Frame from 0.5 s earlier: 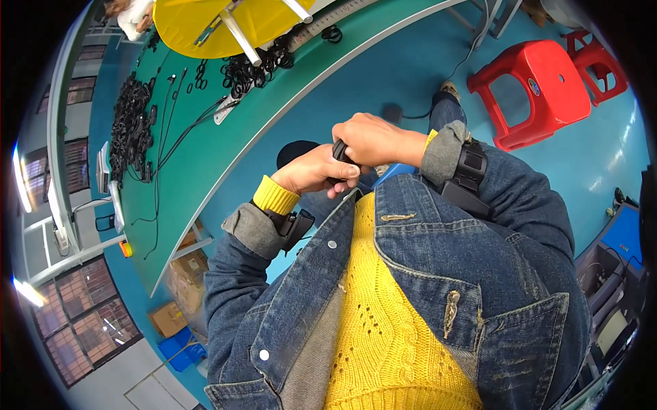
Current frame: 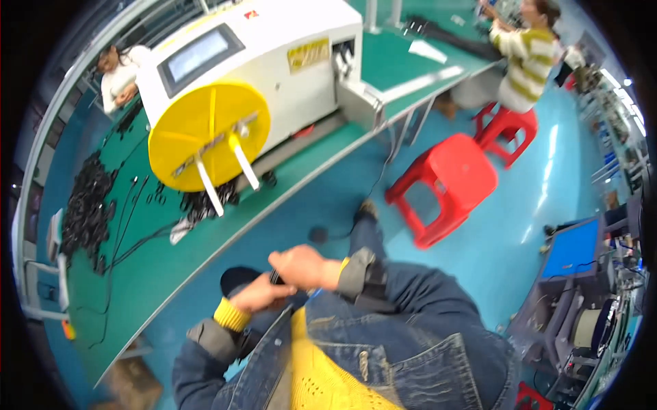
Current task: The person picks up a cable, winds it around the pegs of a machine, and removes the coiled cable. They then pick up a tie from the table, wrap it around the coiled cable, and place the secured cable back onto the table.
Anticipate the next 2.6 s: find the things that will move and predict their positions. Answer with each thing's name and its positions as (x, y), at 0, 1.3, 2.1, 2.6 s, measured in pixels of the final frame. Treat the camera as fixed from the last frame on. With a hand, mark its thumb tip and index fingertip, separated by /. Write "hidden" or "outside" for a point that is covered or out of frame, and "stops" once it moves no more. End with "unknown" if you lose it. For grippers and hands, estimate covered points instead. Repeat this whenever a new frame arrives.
coiled black cable: (277, 280) (255, 228) (251, 176) (241, 181)
small black loop tie: (269, 178) (268, 164) hidden hidden
left hand: (296, 288)/(290, 292) (267, 225)/(268, 231) (267, 171)/(265, 177) (253, 180)/(251, 183)
right hand: (284, 271)/(284, 262) (284, 167)/(286, 162) (272, 165)/(270, 165) (267, 164)/(266, 163)

